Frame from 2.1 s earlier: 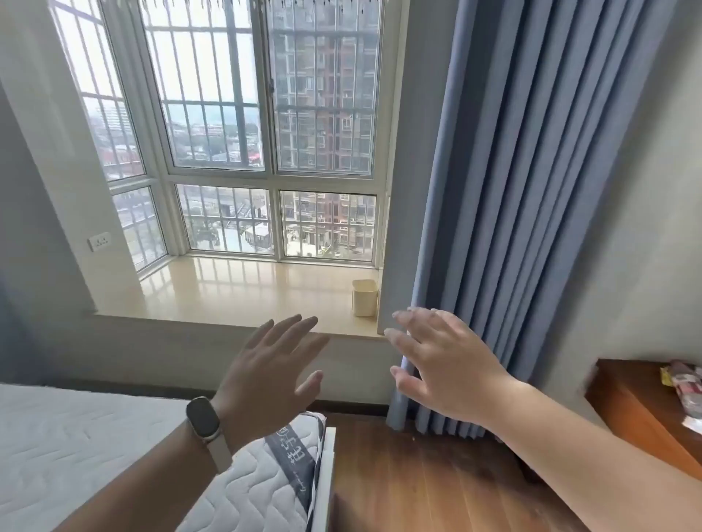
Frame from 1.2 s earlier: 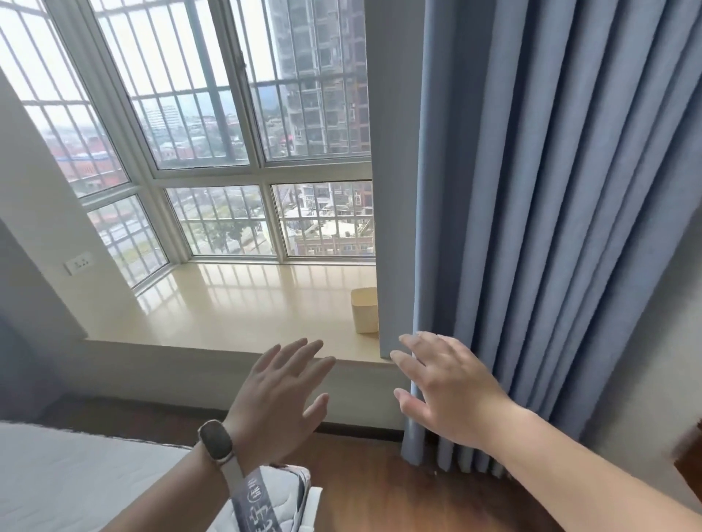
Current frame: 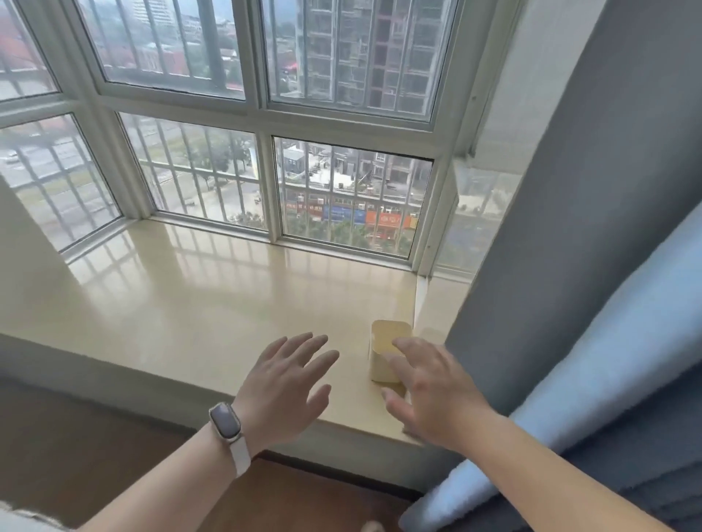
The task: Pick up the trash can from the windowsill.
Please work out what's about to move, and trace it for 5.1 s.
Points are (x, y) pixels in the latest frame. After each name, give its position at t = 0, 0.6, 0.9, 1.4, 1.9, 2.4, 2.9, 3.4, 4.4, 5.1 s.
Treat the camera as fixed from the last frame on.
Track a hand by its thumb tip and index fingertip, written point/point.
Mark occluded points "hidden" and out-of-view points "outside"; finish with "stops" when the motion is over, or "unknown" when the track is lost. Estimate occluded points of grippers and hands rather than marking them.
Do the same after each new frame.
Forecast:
small cream square trash can: (388, 349) (388, 349) (388, 349) (388, 349) (388, 349) (388, 349) (393, 345) (384, 336) (366, 307) (414, 423)
left hand: (323, 391)/(326, 362) (327, 308)/(323, 291) (329, 290)/(325, 277) (326, 284)/(329, 278) (337, 304)/(345, 303) (362, 331)/(362, 334) (375, 340)/(374, 342) (371, 331)/(364, 334) (337, 290)/(342, 294) (380, 380)/(386, 378)
right hand: (387, 393)/(391, 367) (366, 304)/(367, 289) (372, 288)/(374, 278) (363, 288)/(372, 285) (377, 315)/(391, 319) (392, 339)/(409, 346) (389, 343)/(412, 351) (387, 338)/(403, 339) (365, 319)/(378, 307) (400, 457)/(430, 460)

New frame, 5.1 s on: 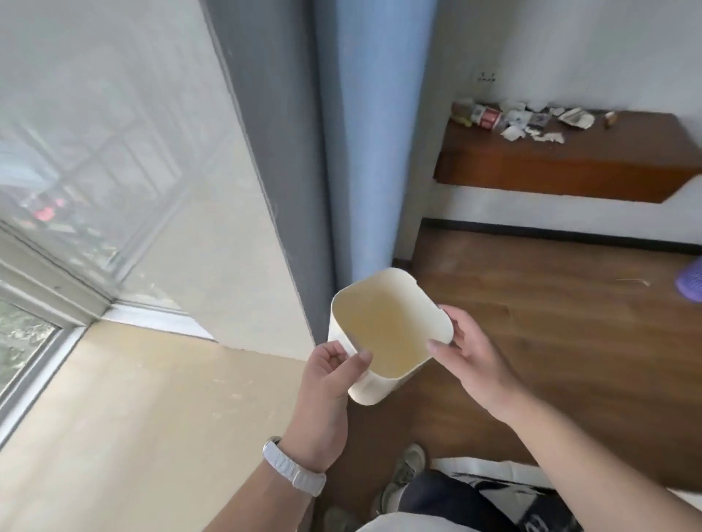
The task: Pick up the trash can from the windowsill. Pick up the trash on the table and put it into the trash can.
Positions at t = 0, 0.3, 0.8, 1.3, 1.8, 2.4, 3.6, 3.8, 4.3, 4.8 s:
small cream square trash can: (388, 331) (481, 285) (606, 256) (648, 237) (611, 151) (603, 125) outside outside (655, 58) (636, 64)
left hand: (374, 360)/(355, 355) (465, 300)/(463, 301) (584, 258)/(574, 257) (611, 232)/(600, 232) (582, 153)/(574, 156) (585, 120)/(571, 134) (700, 90)/(682, 98) (698, 70)/(672, 85) (653, 56)/(629, 70) (629, 72)/(620, 72)
right hand: (428, 347)/(429, 318) (518, 303)/(513, 281) (638, 285)/(639, 266) (685, 262)/(693, 254) (639, 172)/(650, 158) (626, 143)/(634, 130) outside outside (675, 70)/(676, 59) (656, 66)/(650, 64)

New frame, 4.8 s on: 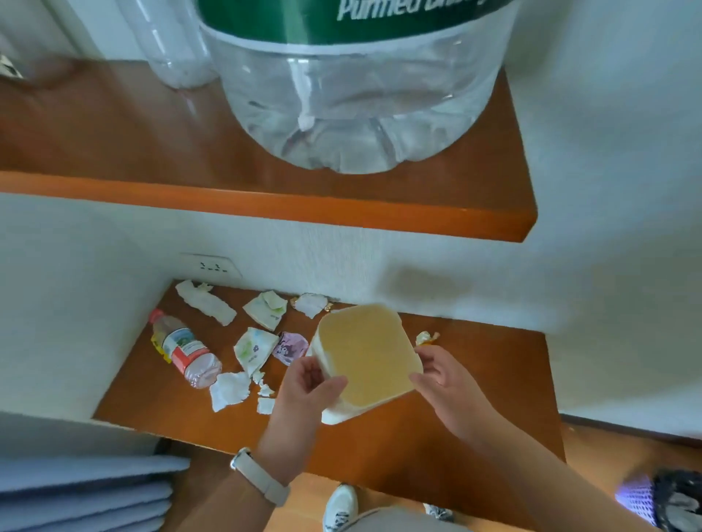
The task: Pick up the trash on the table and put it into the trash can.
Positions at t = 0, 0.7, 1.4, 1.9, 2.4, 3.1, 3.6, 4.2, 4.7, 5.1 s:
small cream square trash can: (365, 360) (373, 381) (337, 405) (324, 421) (299, 420) (318, 395) (321, 405) (298, 435) (269, 428) (270, 394)
orange snack wrapper: (428, 340) (428, 340) (420, 370) (350, 377) (332, 432) (319, 409) (321, 422) (300, 455) (267, 449) (270, 414)
small white paper wad: (421, 338) (421, 338) (421, 338) (421, 338) (421, 338) (421, 338) (418, 374) (331, 416) hidden hidden
small twisted paper scrap: hidden (376, 321) (376, 321) (376, 321) (376, 321) (376, 321) (376, 321) (376, 321) (384, 330) (391, 337)
left hand: (342, 385)/(335, 373) (377, 400)/(344, 406) (331, 432)/(308, 429) (314, 447)/(292, 443) (286, 453)/(269, 437) (303, 421)/(284, 410) (306, 428)/(290, 420) (287, 459)/(271, 451) (250, 456)/(235, 452) (258, 415)/(240, 416)
right hand: (407, 373)/(404, 354) (427, 354)/(419, 340) (431, 373)/(425, 366) (359, 396)/(355, 385) (345, 420)/(338, 406) (421, 353)/(413, 335) (421, 374)/(419, 374) (325, 429)/(320, 415) (348, 348)/(342, 338) (381, 332)/(367, 319)

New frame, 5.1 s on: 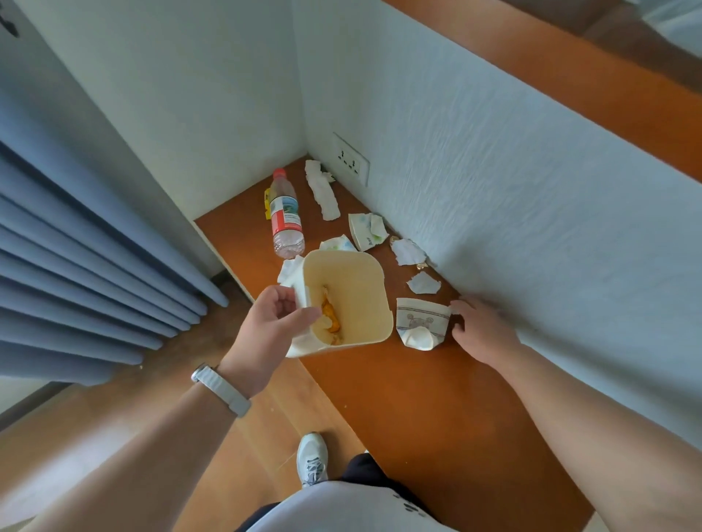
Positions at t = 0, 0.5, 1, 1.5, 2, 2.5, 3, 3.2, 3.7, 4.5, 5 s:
small cream square trash can: (341, 301) (363, 310) (339, 328) (261, 342) (232, 334) (243, 331) (239, 339) (234, 346) (212, 352) (241, 349) (256, 350)
orange snack wrapper: (330, 317) (352, 326) (324, 346) (253, 361) (228, 351) (235, 349) (230, 359) (226, 366) (211, 382) (240, 379) (255, 380)
small twisted paper scrap: (463, 334) (465, 348) (406, 309) hidden hidden hidden hidden hidden hidden hidden hidden
torn white tissue piece: hidden hidden hidden hidden (331, 329) (343, 335) (286, 316) (243, 342) (202, 361) (231, 356) (249, 353)
narrow white paper piece: (318, 308) (318, 308) (318, 308) (318, 308) (318, 308) (318, 308) (318, 308) (318, 308) (318, 308) (322, 324) (268, 328)
left hand: (323, 310)/(306, 300) (344, 321)/(328, 308) (314, 338)/(302, 326) (235, 356)/(230, 344) (208, 348)/(205, 344) (222, 342)/(215, 342) (215, 352)/(209, 350) (214, 358)/(209, 356) (188, 368)/(184, 368) (219, 365)/(213, 364) (237, 362)/(230, 359)
right hand: (458, 322)/(452, 302) (466, 344)/(462, 340) (400, 316)/(399, 306) (282, 337)/(285, 307) (332, 330)/(333, 302) (347, 331)/(350, 333) (292, 317)/(294, 320) (248, 342)/(248, 334) (300, 326)/(301, 309) (324, 326)/(324, 327) (276, 329)/(273, 326)

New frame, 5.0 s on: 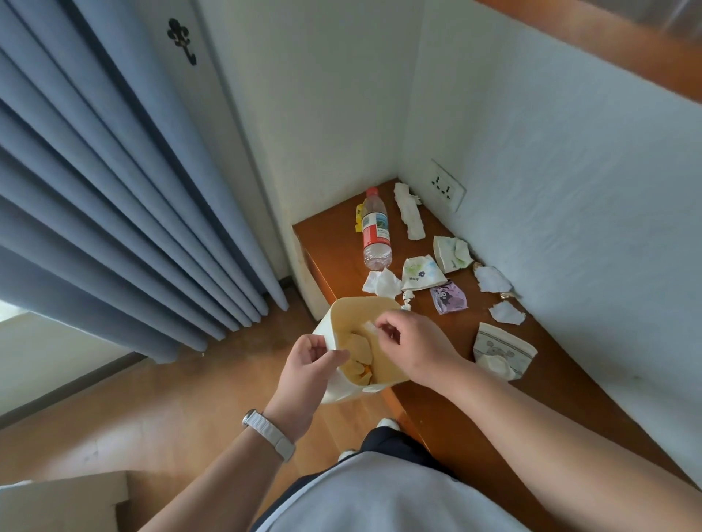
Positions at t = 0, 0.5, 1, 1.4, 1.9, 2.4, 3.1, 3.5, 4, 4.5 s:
small cream square trash can: (362, 346) (386, 331) (410, 315) (396, 313) (386, 312) (386, 322) (378, 311) (389, 305) (393, 303) (367, 289)
torn white tissue piece: (355, 348) (377, 335) (403, 318) (390, 314) hidden hidden hidden hidden hidden hidden
narrow white paper piece: (371, 328) (383, 353) (409, 336) (395, 331) hidden hidden hidden hidden hidden hidden
crushed paper cup with grey print: (502, 352) (502, 352) (502, 350) (497, 335) (398, 305) (360, 342) (364, 326) (377, 321) (383, 318) (356, 305)
small angular white paper piece: (507, 313) (507, 313) (507, 313) (507, 313) (507, 313) (507, 313) (507, 313) (507, 313) (488, 317) (393, 275)
left hand: (348, 352)/(335, 351) (361, 336)/(352, 330) (390, 319)/(376, 313) (370, 316)/(362, 310) (363, 317)/(356, 311) (357, 337)/(351, 324) (350, 318)/(346, 310) (364, 310)/(357, 305) (372, 308)/(359, 303) (346, 292)/(338, 290)
right hand: (380, 330)/(376, 327) (473, 342)/(474, 332) (496, 371)/(497, 350) (480, 351)/(490, 330) (400, 332)/(408, 327) (358, 354)/(351, 337) (458, 313)/(458, 297) (501, 330)/(503, 305) (492, 321)/(488, 324) (397, 275)/(396, 271)

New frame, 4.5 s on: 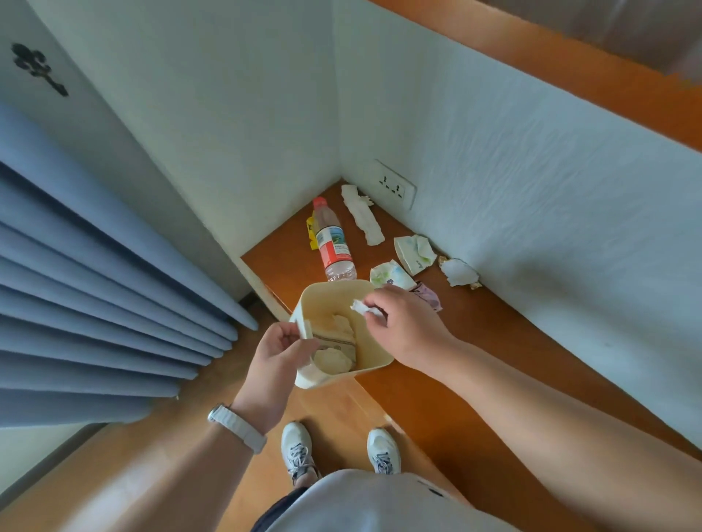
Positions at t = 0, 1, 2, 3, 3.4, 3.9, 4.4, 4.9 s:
small cream square trash can: (341, 331) (281, 315) (312, 302) (303, 303) (301, 297) (307, 291) (305, 289) (329, 284)
crushed paper cup with grey print: (332, 353) (263, 336) (301, 322) (290, 322) (288, 316) (293, 311) (291, 311) (314, 302)
small angular white paper piece: (365, 309) (279, 315) (314, 302) (305, 301) (303, 294) (310, 287) (307, 287) (330, 281)
small crumpled white scrap: hidden (377, 322) (343, 282) hidden hidden hidden hidden hidden
tiny crumpled white scrap: hidden (380, 308) (380, 308) (380, 308) (379, 313) (329, 258) hidden hidden
left hand: (319, 344)/(309, 336) (254, 322)/(254, 316) (292, 312)/(283, 308) (274, 314)/(270, 308) (273, 308)/(270, 303) (280, 300)/(275, 294) (273, 301)/(273, 297) (300, 292)/(298, 288)
right hand: (369, 310)/(367, 304) (384, 333)/(385, 312) (339, 289)/(341, 281) (384, 320)/(381, 308) (382, 318)/(379, 315) (324, 265)/(324, 256) (346, 242)/(345, 231) (455, 288)/(457, 266)

